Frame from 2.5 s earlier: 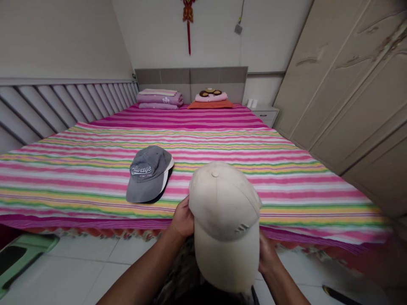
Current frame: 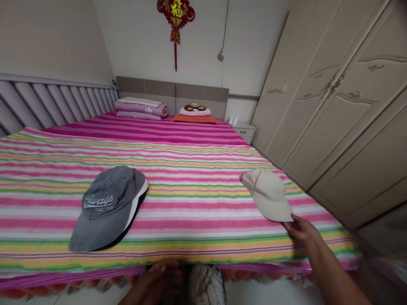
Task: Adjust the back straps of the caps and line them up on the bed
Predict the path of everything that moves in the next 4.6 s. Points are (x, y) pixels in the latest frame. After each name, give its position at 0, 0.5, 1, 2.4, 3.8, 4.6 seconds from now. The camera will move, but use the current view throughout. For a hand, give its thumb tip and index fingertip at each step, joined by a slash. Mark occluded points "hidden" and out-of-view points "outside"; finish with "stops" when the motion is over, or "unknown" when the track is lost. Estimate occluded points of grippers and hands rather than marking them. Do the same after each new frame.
beige baseball cap: (268, 193) (257, 197) stops
gray cap with 'Always' lettering: (107, 207) (107, 207) (107, 207) (107, 208) (142, 275) (157, 264)
left hand: (167, 264)/(175, 265) (173, 269)/(183, 269) (172, 302)/(182, 275) (84, 250)/(81, 253) outside/(128, 300) (111, 240)/(122, 232)
right hand: (288, 215)/(286, 208) (234, 247)/(239, 261) unknown

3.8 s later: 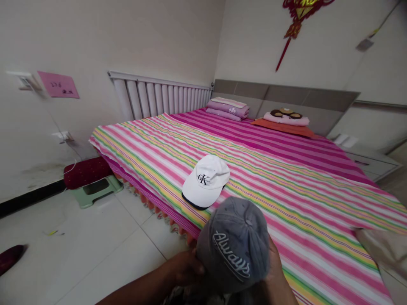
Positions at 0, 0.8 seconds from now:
gray cap with 'Always' lettering: (234, 246) (243, 247)
left hand: (204, 272)/(215, 253) (214, 204)/(220, 203)
right hand: (261, 226)/(243, 232) (279, 234)/(262, 231)

